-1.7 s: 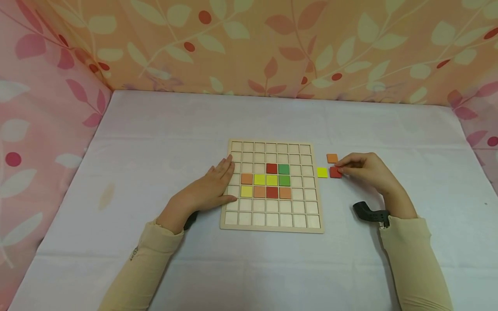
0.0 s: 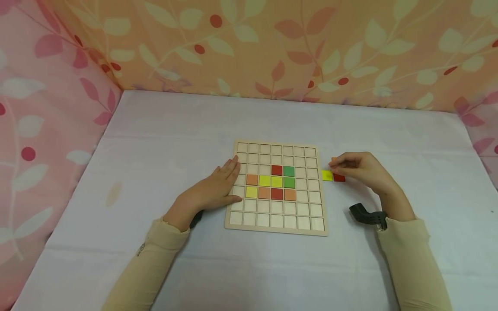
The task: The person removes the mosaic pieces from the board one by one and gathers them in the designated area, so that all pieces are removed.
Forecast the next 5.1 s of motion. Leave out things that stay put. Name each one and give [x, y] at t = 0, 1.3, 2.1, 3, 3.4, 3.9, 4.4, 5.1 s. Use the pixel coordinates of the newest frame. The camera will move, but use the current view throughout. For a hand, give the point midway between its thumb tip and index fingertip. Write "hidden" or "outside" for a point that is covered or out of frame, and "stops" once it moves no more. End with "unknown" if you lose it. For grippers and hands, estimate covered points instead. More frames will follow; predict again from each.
right hand: [331, 168] [278, 167] stops

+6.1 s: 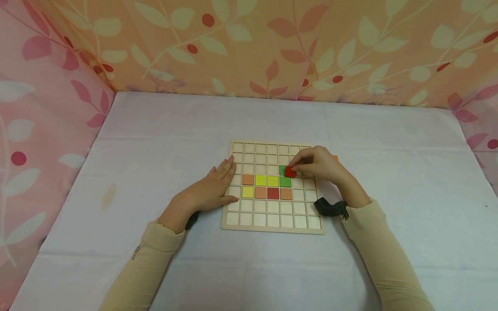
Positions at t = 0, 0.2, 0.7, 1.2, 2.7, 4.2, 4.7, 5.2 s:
red square tile: [290, 172] [292, 173] [300, 171] [306, 171] [330, 176] [348, 175] [352, 174] [354, 173]
right hand: [291, 168] [294, 169] [301, 167] [307, 167] [332, 171] [350, 171] [354, 170] [355, 169]

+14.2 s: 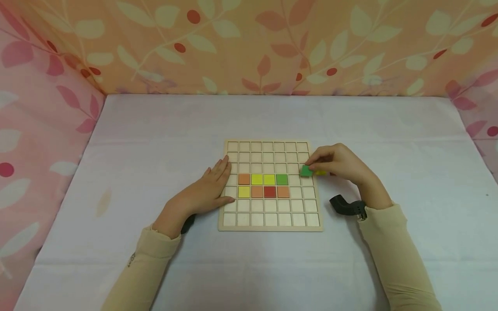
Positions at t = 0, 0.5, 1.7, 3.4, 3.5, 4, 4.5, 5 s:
green square tile: [306, 171] [314, 170] [335, 167] [363, 167] [365, 167] stops
right hand: [307, 167] [315, 167] [337, 164] [368, 163] stops

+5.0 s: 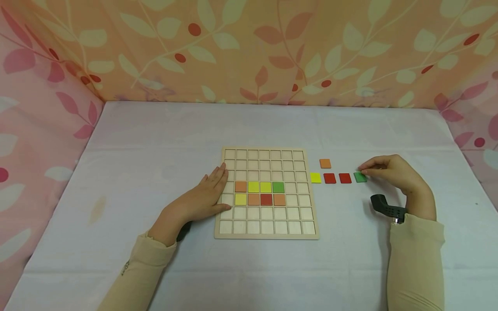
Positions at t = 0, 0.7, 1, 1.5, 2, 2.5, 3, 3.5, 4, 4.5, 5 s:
right hand: [362, 170] [356, 171] [358, 171] [352, 169] [322, 172] [290, 177] [265, 179] [245, 187] [239, 188] stops

